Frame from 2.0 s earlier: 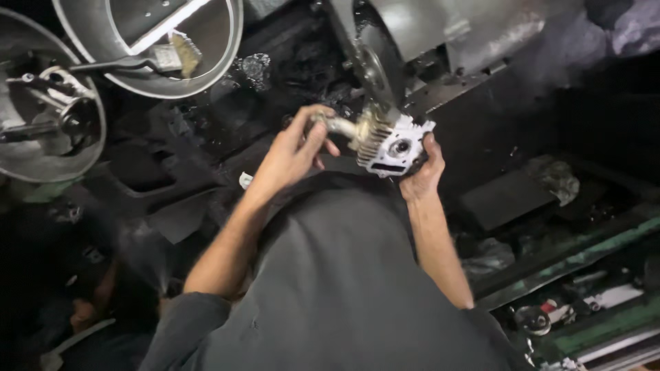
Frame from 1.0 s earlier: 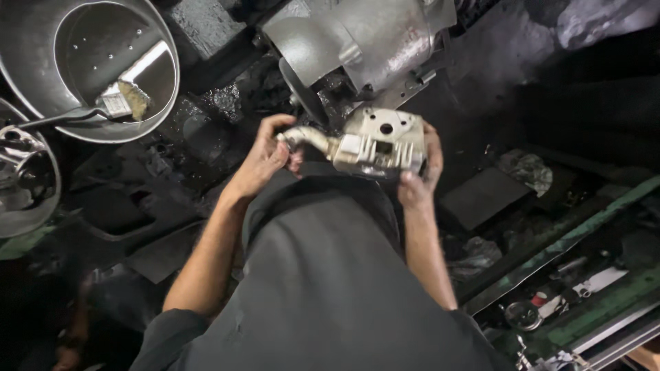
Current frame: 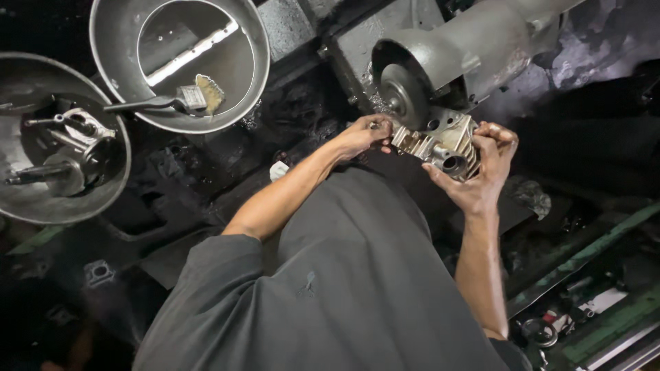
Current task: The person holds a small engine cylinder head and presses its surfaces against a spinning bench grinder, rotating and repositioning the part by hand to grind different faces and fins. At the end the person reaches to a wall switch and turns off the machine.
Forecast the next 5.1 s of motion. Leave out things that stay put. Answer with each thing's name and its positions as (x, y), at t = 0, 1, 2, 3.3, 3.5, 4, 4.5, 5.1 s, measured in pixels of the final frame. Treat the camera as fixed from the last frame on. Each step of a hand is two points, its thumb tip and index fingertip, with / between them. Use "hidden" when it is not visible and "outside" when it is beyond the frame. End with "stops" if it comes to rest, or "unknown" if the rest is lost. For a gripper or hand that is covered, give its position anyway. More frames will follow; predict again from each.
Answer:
finned metal engine cylinder head: (438, 142) (422, 148) (405, 162) (428, 159) (429, 148) (413, 146) (413, 151) (411, 153)
left hand: (397, 128)/(400, 126) (375, 129)/(380, 121) (356, 167)/(362, 150) (373, 160)/(376, 159) (380, 141)/(384, 136) (387, 145)/(394, 137) (381, 141)/(391, 129) (387, 135)/(397, 122)
right hand: (425, 166)/(471, 138) (413, 172)/(453, 148) (445, 156)/(427, 137) (442, 190)/(467, 151) (423, 175)/(466, 141) (396, 164)/(438, 135) (397, 165)/(438, 143) (397, 166)/(441, 144)

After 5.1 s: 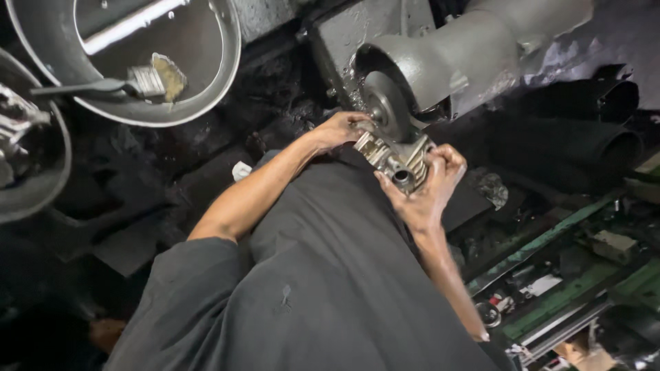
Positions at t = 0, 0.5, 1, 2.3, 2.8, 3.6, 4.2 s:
finned metal engine cylinder head: (395, 157) (406, 154) (388, 145) (355, 183) (367, 174) (376, 148) (388, 180)
left hand: (371, 133)/(382, 119) (370, 135)/(377, 125) (353, 144)/(359, 131) (311, 160)/(314, 136) (354, 199)/(348, 156) (357, 160)/(354, 132) (353, 204)/(351, 168)
right hand: (380, 173)/(427, 156) (391, 175)/(439, 156) (374, 156)/(415, 133) (349, 220)/(384, 194) (367, 200)/(392, 172) (368, 169)/(398, 140) (390, 213)/(423, 175)

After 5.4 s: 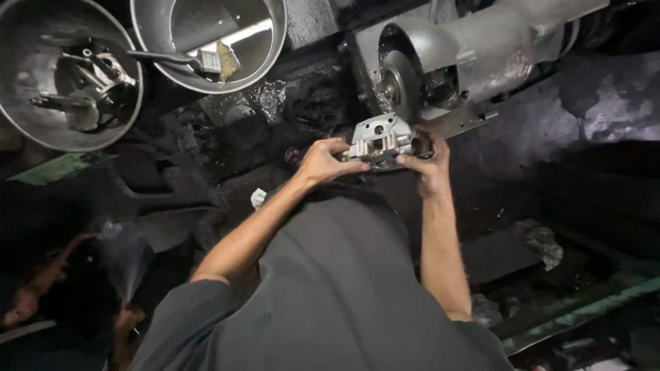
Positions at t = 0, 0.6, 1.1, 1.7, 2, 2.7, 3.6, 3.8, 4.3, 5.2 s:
finned metal engine cylinder head: (386, 142) (434, 146) (413, 139) (357, 159) (386, 169) (399, 152) (392, 142) (394, 149) (405, 151) (406, 150)
left hand: (366, 169)/(355, 150) (393, 170)/(395, 144) (378, 162)/(381, 145) (327, 181)/(322, 151) (351, 193)/(347, 145) (379, 169)/(383, 129) (392, 152)/(356, 132) (392, 161)/(356, 143) (398, 151)/(368, 150) (398, 155)/(360, 146)
right hand: (400, 162)/(413, 127) (430, 177)/(465, 143) (413, 163)/(437, 128) (366, 194)/(384, 156) (392, 207)/(423, 169) (391, 176)/(431, 148) (402, 152)/(414, 124) (409, 149)/(412, 124) (415, 134)/(412, 125) (419, 145)/(416, 130)

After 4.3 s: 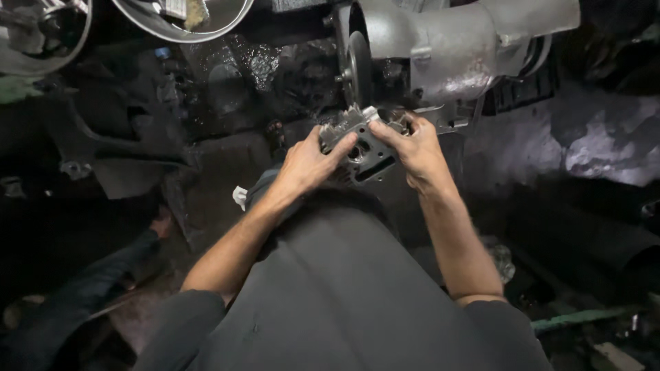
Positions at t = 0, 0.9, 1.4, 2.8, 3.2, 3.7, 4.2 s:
finned metal engine cylinder head: (362, 142) (366, 142) (358, 148) (347, 160) (353, 135) (356, 121) (358, 125)
left hand: (353, 140)/(330, 134) (354, 144)/(324, 128) (334, 136)/(333, 153) (315, 191)/(326, 122) (347, 143)/(345, 115) (348, 122)/(348, 107) (351, 130)/(350, 105)
right hand: (373, 126)/(374, 117) (378, 139)/(381, 123) (395, 150)/(383, 148) (351, 180)/(368, 149) (360, 149)/(368, 135) (364, 139)/(373, 118) (365, 142)/(374, 124)

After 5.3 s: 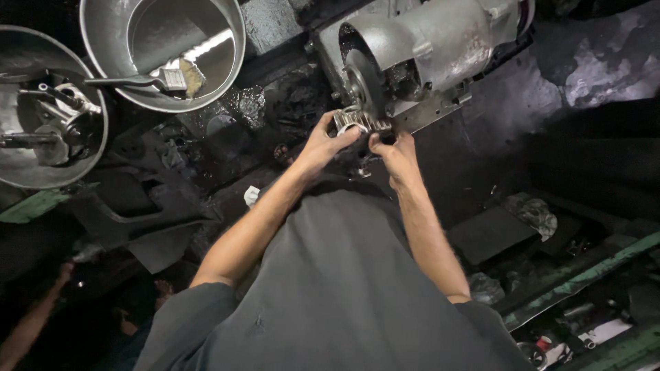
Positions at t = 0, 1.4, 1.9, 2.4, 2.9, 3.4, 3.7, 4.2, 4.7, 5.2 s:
finned metal engine cylinder head: (362, 131) (368, 147) (361, 132) (369, 171) (371, 166) (386, 161) (373, 162) (369, 160) (375, 157) (398, 166)
left hand: (357, 131)/(348, 114) (367, 161)/(358, 135) (359, 136)/(350, 122) (343, 186)/(361, 156) (349, 138)/(367, 152) (361, 132)/(381, 140) (350, 137)/(370, 142) (346, 133)/(368, 145) (352, 123)/(377, 144) (379, 210)/(368, 136)
right hand: (371, 140)/(376, 121) (377, 161)/(385, 145) (374, 137)/(376, 130) (377, 202)/(397, 165) (391, 148)/(384, 153) (405, 141)/(400, 145) (392, 144)/(388, 147) (387, 143)/(385, 145) (394, 142)/(387, 146) (429, 197)/(409, 162)

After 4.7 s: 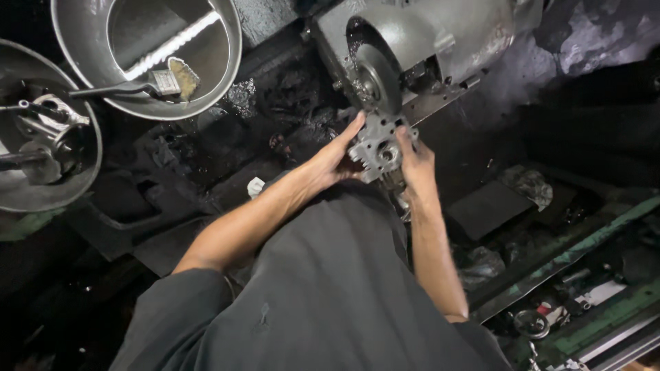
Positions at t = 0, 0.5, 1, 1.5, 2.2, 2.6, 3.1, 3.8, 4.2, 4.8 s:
finned metal engine cylinder head: (383, 147) (409, 158) (364, 147) (340, 133) (348, 134) (372, 138) (394, 170) (401, 131) (394, 129) (387, 140)
left hand: (358, 115)/(383, 134) (394, 205)/(378, 129) (366, 178)/(345, 119) (364, 161)/(311, 109) (359, 149)/(329, 109) (366, 159)/(349, 115) (373, 207)/(378, 138) (390, 149)/(370, 115) (385, 143)/(366, 110) (377, 176)/(359, 119)
right hand: (402, 132)/(393, 135) (442, 187)/(417, 151) (375, 171)/(386, 132) (359, 133)/(339, 109) (371, 133)/(368, 128) (387, 149)/(387, 128) (414, 203)/(411, 136) (417, 126)/(410, 114) (402, 120)/(405, 107) (400, 166)/(408, 115)

